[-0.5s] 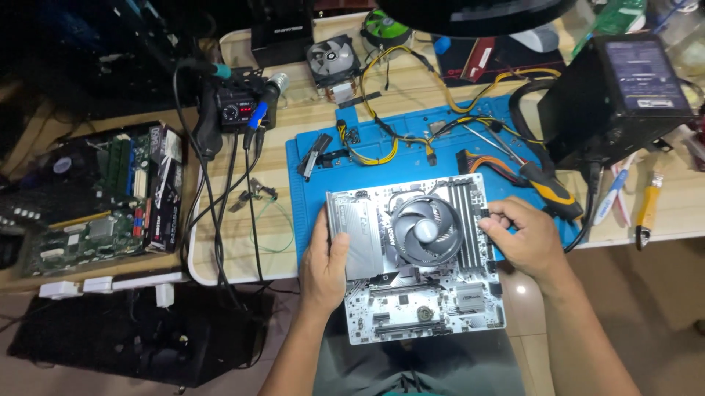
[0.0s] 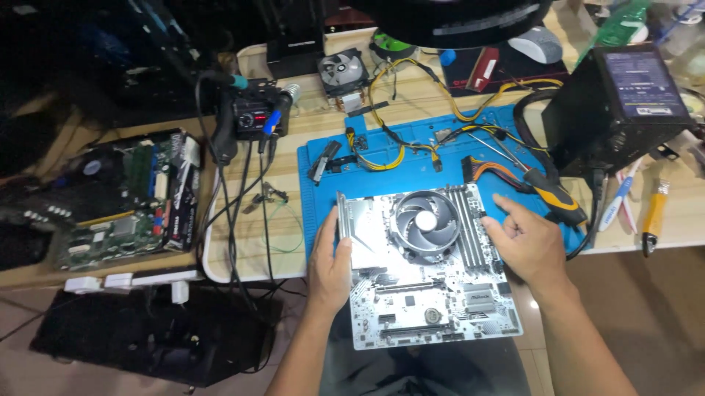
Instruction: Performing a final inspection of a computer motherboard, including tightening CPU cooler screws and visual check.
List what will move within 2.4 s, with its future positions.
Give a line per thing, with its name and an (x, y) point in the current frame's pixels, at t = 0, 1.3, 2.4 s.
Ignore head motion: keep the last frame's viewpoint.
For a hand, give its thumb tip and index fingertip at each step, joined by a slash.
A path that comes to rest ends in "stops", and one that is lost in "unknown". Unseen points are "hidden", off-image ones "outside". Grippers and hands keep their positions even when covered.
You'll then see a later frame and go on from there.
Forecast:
left hand: (346, 240)/(335, 210) (373, 262)/(353, 220) (312, 323)/(332, 325)
right hand: (485, 223)/(493, 206) (554, 237)/(548, 229) (518, 345)/(518, 326)

